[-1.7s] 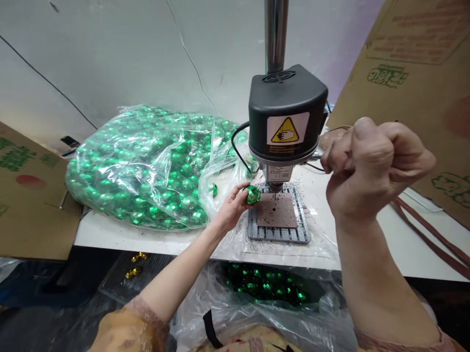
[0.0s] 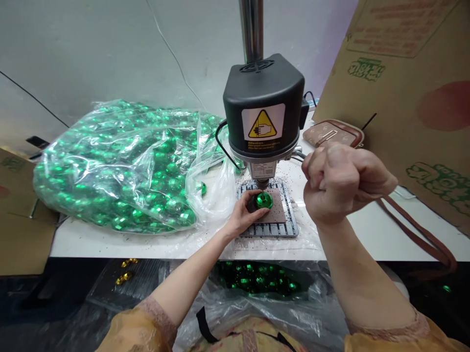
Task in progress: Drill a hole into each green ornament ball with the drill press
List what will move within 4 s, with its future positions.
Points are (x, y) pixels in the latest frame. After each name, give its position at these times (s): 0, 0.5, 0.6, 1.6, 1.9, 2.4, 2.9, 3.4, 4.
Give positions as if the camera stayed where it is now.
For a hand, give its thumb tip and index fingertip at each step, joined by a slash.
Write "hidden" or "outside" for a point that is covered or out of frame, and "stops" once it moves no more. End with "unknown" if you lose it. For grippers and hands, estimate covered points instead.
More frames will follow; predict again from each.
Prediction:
green ornament ball: (263, 201) (264, 201) (264, 201) (254, 209) (246, 216) (245, 218) (242, 224) (231, 223) (233, 227)
left hand: (270, 209)/(261, 193) (270, 209)/(261, 193) (270, 209)/(262, 193) (261, 217)/(247, 204) (255, 226)/(239, 213) (255, 227)/(238, 216) (252, 231)/(236, 222) (247, 229)/(224, 220) (249, 241)/(237, 230)
right hand: (328, 150)/(339, 187) (316, 168)/(337, 200) (315, 169)/(335, 200) (325, 84)/(339, 135) (329, 83)/(335, 135) (332, 83)/(336, 137) stops

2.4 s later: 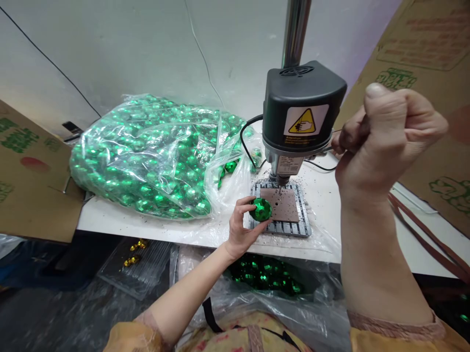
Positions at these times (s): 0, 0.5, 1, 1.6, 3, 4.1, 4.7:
green ornament ball: (261, 210) (259, 215) (251, 212) (253, 215) hidden hidden hidden
green ornament ball: hidden hidden hidden hidden (236, 169) (273, 199) (277, 199)
left hand: (270, 220)/(255, 208) (268, 223)/(254, 212) (265, 219)/(245, 208) (266, 230)/(257, 218) (239, 168)/(240, 160) (281, 206)/(273, 188) (285, 207)/(278, 190)
right hand: (370, 88)/(369, 136) (372, 87)/(370, 138) (374, 88)/(369, 137) (373, 90)/(367, 139) (372, 96)/(357, 144) (382, 86)/(368, 139) (374, 113)/(368, 161)

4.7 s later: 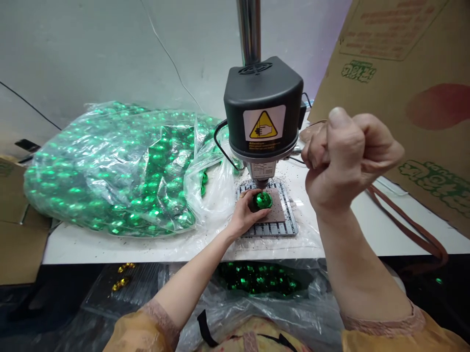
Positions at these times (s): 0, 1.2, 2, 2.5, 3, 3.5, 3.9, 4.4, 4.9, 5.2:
green ornament ball: hidden hidden hidden hidden hidden (226, 187) (247, 196) (257, 198) (262, 201) (262, 201)
drill press feed lever: (300, 152) (298, 161) (297, 146) (297, 146) (296, 142) (297, 145) (298, 146) stops
left hand: (271, 209)/(262, 192) (272, 209)/(262, 193) (268, 210)/(258, 194) (244, 253)/(249, 241) unknown
right hand: (334, 113)/(337, 162) (314, 176)/(329, 198) (323, 76)/(337, 126) (324, 82)/(334, 129) (320, 81)/(330, 133) (326, 80)/(335, 133) (328, 78)/(334, 132) (329, 76)/(334, 130) (326, 76)/(332, 128) (328, 79)/(332, 133)

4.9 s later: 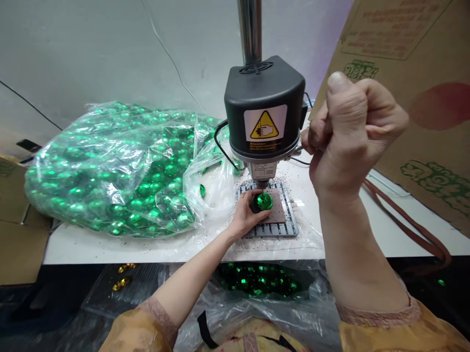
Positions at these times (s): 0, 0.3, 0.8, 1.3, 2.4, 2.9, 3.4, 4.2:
green ornament ball: (263, 201) (263, 202) (263, 202) (263, 202) (263, 202) (255, 215) hidden hidden
drill press feed lever: (300, 148) (301, 148) (299, 156) (299, 158) (300, 156) (301, 150) stops
left hand: (271, 210)/(262, 193) (272, 210)/(262, 193) (272, 210)/(261, 193) (272, 210)/(261, 194) (272, 209)/(260, 193) (265, 224)/(255, 208) (239, 250)/(250, 240) (211, 174)/(215, 172)
right hand: (328, 76)/(334, 128) (330, 79)/(334, 133) (333, 143)/(336, 182) (327, 157)/(335, 187) (325, 147)/(334, 183) (330, 90)/(337, 140) (332, 91)/(334, 145) (332, 92)/(328, 143)

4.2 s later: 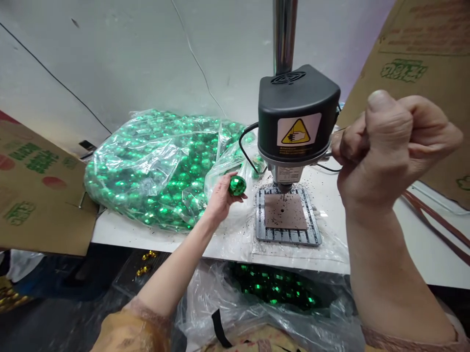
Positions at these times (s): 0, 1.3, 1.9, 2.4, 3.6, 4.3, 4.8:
green ornament ball: (237, 186) (280, 202) (283, 205) (283, 206) (281, 207) (265, 223) hidden
left hand: (233, 174)/(237, 173) (285, 207)/(275, 192) (291, 214)/(281, 197) (291, 214)/(281, 197) (289, 213)/(276, 198) (273, 232)/(260, 223) (274, 302)/(288, 295)
right hand: (370, 98)/(362, 148) (376, 94)/(373, 148) (371, 114)/(377, 163) (366, 158)/(370, 191) (360, 85)/(375, 136) (369, 80)/(376, 137) (367, 87)/(367, 139)

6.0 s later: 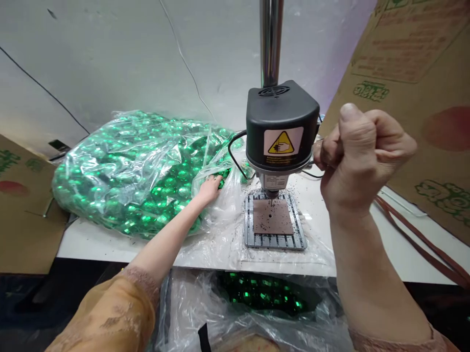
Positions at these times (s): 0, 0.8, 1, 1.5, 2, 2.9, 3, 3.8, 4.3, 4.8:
green ornament ball: (218, 181) (218, 193) (218, 193) hidden hidden hidden hidden hidden hidden (247, 212)
left hand: (220, 187)/(222, 179) (219, 200)/(224, 190) (221, 198)/(224, 189) (243, 251)/(269, 228) (234, 234)/(253, 208) unknown
right hand: (343, 106)/(346, 152) (345, 107)/(343, 148) (377, 80)/(343, 148) (336, 104)/(344, 149) (342, 110)/(340, 152) (342, 110)/(338, 158) (342, 110)/(338, 159) (342, 111)/(342, 156) stops

